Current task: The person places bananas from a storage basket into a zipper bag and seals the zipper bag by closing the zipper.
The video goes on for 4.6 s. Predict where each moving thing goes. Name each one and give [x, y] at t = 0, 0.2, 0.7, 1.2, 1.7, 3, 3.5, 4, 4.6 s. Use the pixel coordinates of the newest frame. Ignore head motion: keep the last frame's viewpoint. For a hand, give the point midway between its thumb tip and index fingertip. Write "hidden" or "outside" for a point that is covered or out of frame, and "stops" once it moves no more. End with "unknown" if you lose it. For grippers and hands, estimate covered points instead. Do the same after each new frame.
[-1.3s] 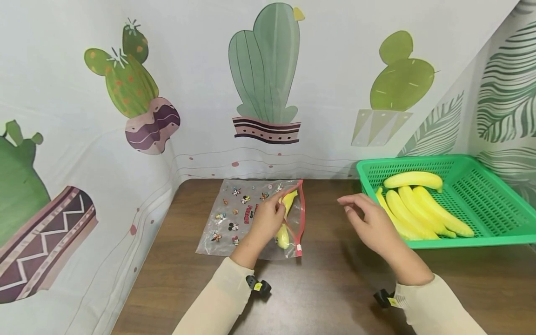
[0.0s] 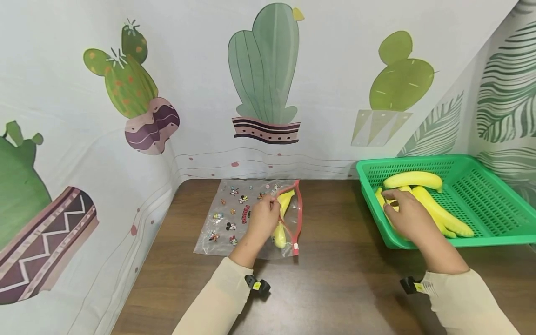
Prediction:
yellow banana: [382, 202] [382, 202] [382, 202] [382, 202] [383, 207] [384, 207] [385, 204] [385, 192] [372, 184]
right hand: [386, 198] [387, 200] [391, 209] [392, 210] [394, 211] [390, 207] [392, 201] [393, 192] [379, 183]

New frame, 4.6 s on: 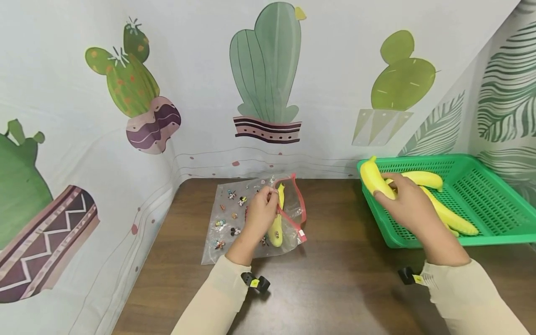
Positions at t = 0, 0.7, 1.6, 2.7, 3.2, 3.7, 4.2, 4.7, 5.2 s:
yellow banana: [375, 182] [341, 194] [315, 209] [305, 211] [302, 215] [290, 212] [281, 212] [280, 219] [279, 222]
right hand: [381, 182] [349, 196] [323, 216] [313, 215] [313, 213] [307, 205] [301, 212] [296, 216] [294, 219]

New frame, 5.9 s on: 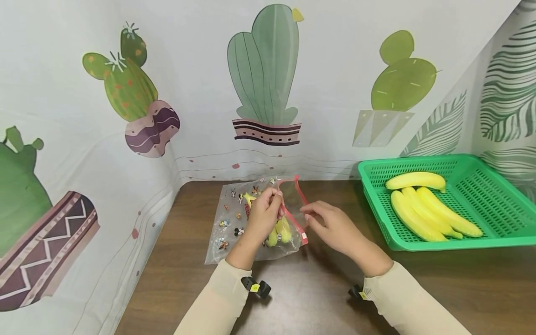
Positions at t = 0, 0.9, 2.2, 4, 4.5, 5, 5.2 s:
yellow banana: [409, 220] [409, 220] [409, 220] hidden hidden hidden [399, 209]
right hand: [305, 215] [344, 196] [381, 194] unknown

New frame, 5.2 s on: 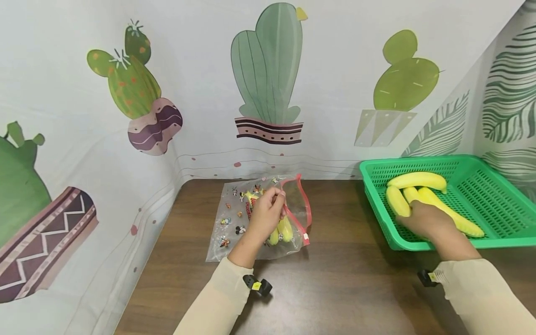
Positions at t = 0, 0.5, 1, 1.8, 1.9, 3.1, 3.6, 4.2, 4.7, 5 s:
yellow banana: [402, 207] [403, 196] [405, 190] [406, 183] [404, 183] [374, 186] [354, 193] [332, 204] [318, 211] [311, 214]
right hand: [409, 215] [410, 204] [412, 199] [411, 190] [408, 189] [379, 194] [359, 201] [339, 212] [324, 218] [320, 220]

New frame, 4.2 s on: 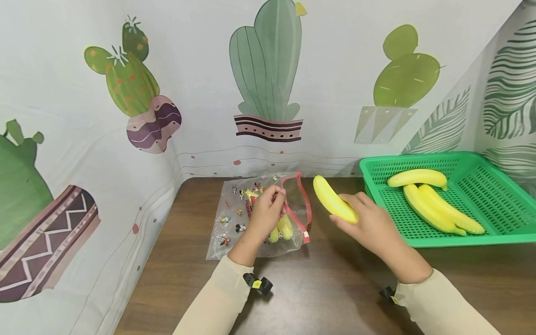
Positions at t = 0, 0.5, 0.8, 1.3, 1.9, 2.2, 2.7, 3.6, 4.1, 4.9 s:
yellow banana: [274, 227] [274, 227] [274, 227] [274, 227] [274, 227] [274, 227] [274, 227] [252, 216] [246, 216] [235, 220]
yellow banana: [332, 201] [318, 209] [312, 211] [305, 211] [300, 212] [297, 211] [292, 209] [284, 224] [276, 232] hidden
right hand: [340, 209] [324, 215] [320, 218] [311, 218] [306, 219] [304, 218] [299, 215] [293, 217] [288, 223] [290, 222]

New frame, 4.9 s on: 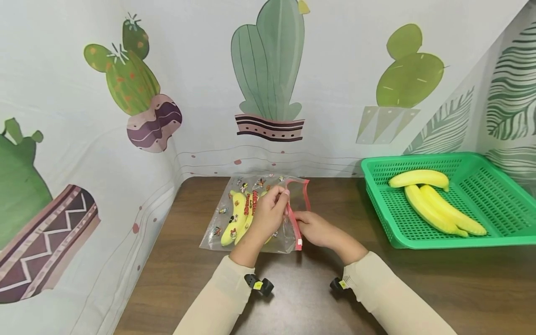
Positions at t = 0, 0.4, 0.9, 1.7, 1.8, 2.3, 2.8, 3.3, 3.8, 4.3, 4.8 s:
right hand: [290, 223] [293, 219] [296, 212] [310, 205] [311, 204] [322, 200] [336, 191] [350, 188] [364, 183] [379, 180] [391, 185]

